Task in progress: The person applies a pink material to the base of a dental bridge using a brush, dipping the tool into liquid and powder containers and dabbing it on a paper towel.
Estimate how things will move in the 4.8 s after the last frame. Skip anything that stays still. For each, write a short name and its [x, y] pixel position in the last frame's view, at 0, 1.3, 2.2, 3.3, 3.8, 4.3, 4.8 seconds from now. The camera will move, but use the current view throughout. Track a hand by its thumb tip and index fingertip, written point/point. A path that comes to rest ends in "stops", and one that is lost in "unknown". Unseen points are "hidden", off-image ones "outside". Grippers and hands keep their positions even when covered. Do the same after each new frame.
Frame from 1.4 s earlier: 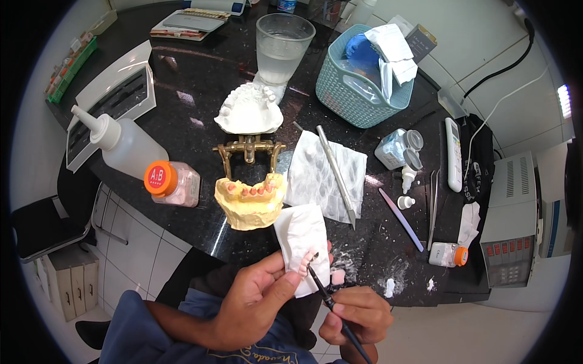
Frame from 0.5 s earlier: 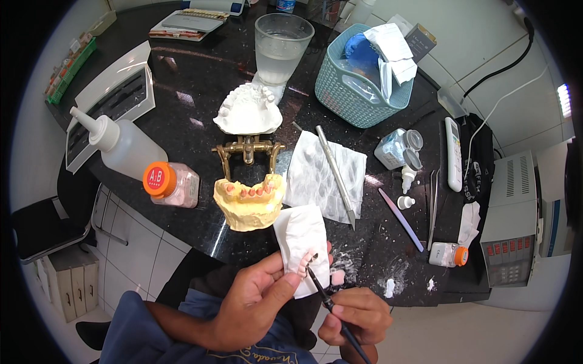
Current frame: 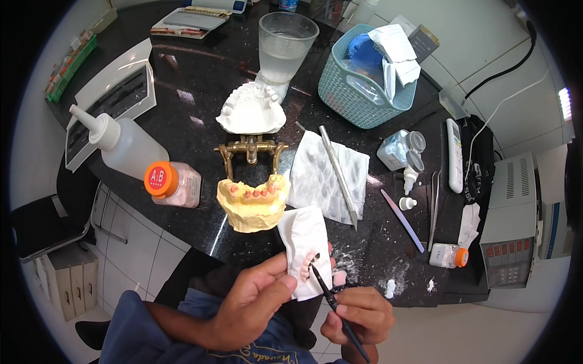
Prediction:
black brush: [341, 315] [386, 316] [357, 319] [345, 313] [348, 315] [369, 314] [390, 314]
left hand: [296, 278]/[317, 250] [297, 270]/[313, 246] [304, 273]/[317, 249] [307, 275]/[318, 248] [306, 277]/[317, 248] [306, 275]/[320, 250] [303, 266]/[321, 250]
right hand: [320, 307]/[341, 304] [367, 303]/[375, 298] [342, 316]/[355, 307] [331, 309]/[341, 302] [333, 311]/[344, 305] [352, 317]/[371, 302] [375, 302]/[387, 294]

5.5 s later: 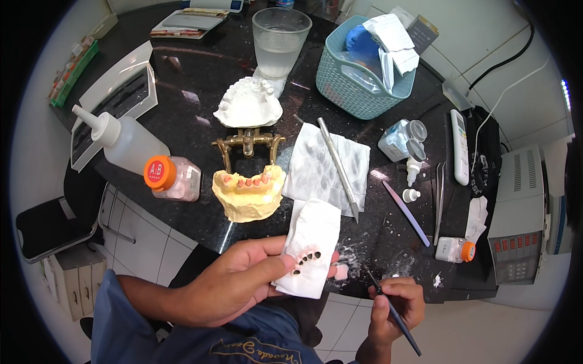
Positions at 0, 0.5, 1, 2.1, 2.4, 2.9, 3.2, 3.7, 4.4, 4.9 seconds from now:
black brush: [392, 309] [398, 307] [389, 313] [350, 318] [350, 317] [351, 318] [362, 318] [389, 311] [376, 311] [361, 313]
left hand: [298, 260]/[322, 245] [303, 271]/[322, 249] [306, 271]/[322, 246] [308, 277]/[322, 248] [307, 277]/[321, 247] [307, 277]/[323, 247] [306, 277]/[321, 245] [305, 264]/[323, 242] stops
right hand: [375, 295]/[387, 288] [378, 295]/[389, 291] [368, 298]/[379, 294] [335, 312]/[348, 309] [334, 312]/[347, 308] [335, 311]/[348, 307] [346, 318]/[363, 311] [372, 295]/[380, 290] [346, 314]/[362, 304] [344, 311]/[363, 299]

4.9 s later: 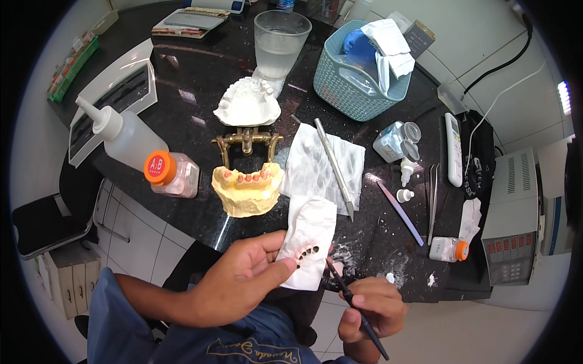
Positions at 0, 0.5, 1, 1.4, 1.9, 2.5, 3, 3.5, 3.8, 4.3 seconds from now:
black brush: [357, 309] [351, 310] [352, 311] [353, 311] [355, 311] [378, 315] [377, 317] [377, 317] [378, 317] [380, 281]
right hand: [340, 308]/[359, 296] [335, 304]/[353, 295] [338, 306]/[352, 297] [340, 307]/[353, 298] [341, 307]/[356, 298] [366, 305]/[376, 301] [367, 303]/[373, 300] [365, 303]/[371, 301] [367, 303]/[373, 301] [366, 275]/[380, 263]

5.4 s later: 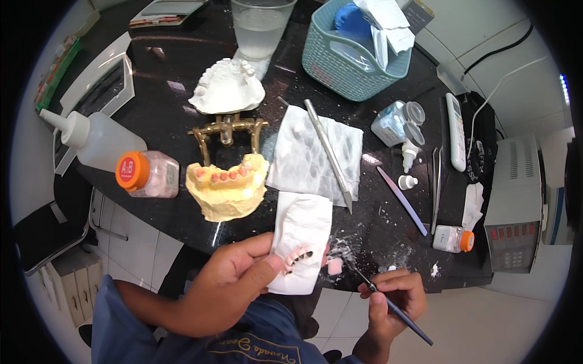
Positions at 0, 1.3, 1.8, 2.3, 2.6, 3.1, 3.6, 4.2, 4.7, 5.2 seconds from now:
black brush: [387, 301] [350, 317] [337, 312] [336, 312] [338, 313] [488, 153] outside [390, 275] [339, 306] [335, 305]
folded white paper towel: [301, 241] [306, 243] [303, 240] [304, 240] [303, 241] [305, 237] [301, 244] [290, 237] stops
left hand: [282, 259]/[305, 244] [293, 262]/[310, 240] [295, 262]/[314, 242] [294, 262]/[315, 242] [294, 263]/[315, 243] [274, 244]/[304, 235] [274, 260]/[307, 243] [251, 252]/[299, 233] [251, 250]/[295, 235] unknown
right hand: [370, 290]/[383, 284] [328, 308]/[348, 304] [317, 300]/[334, 299] [317, 301]/[334, 299] [320, 304]/[338, 298] [453, 133]/[457, 106] outside [366, 260]/[377, 254] [319, 300]/[336, 296] [317, 298]/[330, 294]

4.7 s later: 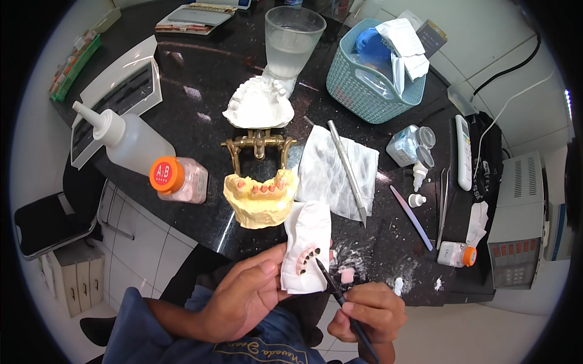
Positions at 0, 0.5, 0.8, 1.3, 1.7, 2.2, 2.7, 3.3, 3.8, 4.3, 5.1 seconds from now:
black brush: [348, 311] [344, 310] [344, 310] [363, 308] [380, 268] [379, 303] [353, 312] [348, 310] [350, 310] [349, 310] [359, 307]
right hand: [330, 305]/[346, 302] [327, 303]/[341, 299] [325, 303]/[341, 298] [343, 305]/[361, 299] [364, 260]/[378, 252] [364, 296]/[380, 288] [339, 312]/[354, 309] [333, 311]/[348, 307] [333, 310]/[350, 305] [333, 309]/[348, 305] [341, 308]/[357, 303]

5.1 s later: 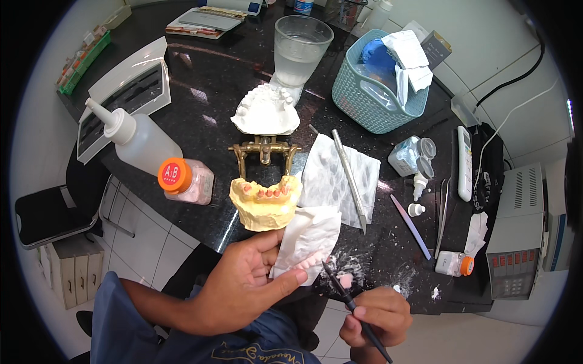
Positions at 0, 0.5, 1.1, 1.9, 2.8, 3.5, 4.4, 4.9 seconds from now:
black brush: [356, 312] [351, 314] [352, 313] [356, 312] [350, 312] [348, 312] [480, 209] [338, 6]
pink and white dental bridge: [312, 261] [311, 262] [312, 262] [312, 262] [305, 259] [306, 260] [315, 265] [314, 275]
folded white paper towel: [309, 243] [308, 243] [308, 243] [309, 244] [309, 242] [310, 243] [318, 251] [316, 260]
right hand: [338, 312]/[355, 307] [333, 310]/[348, 308] [334, 310]/[349, 307] [337, 310]/[355, 307] [332, 308]/[348, 305] [329, 309]/[345, 305] [482, 228]/[483, 191] [329, 14]/[341, 18]

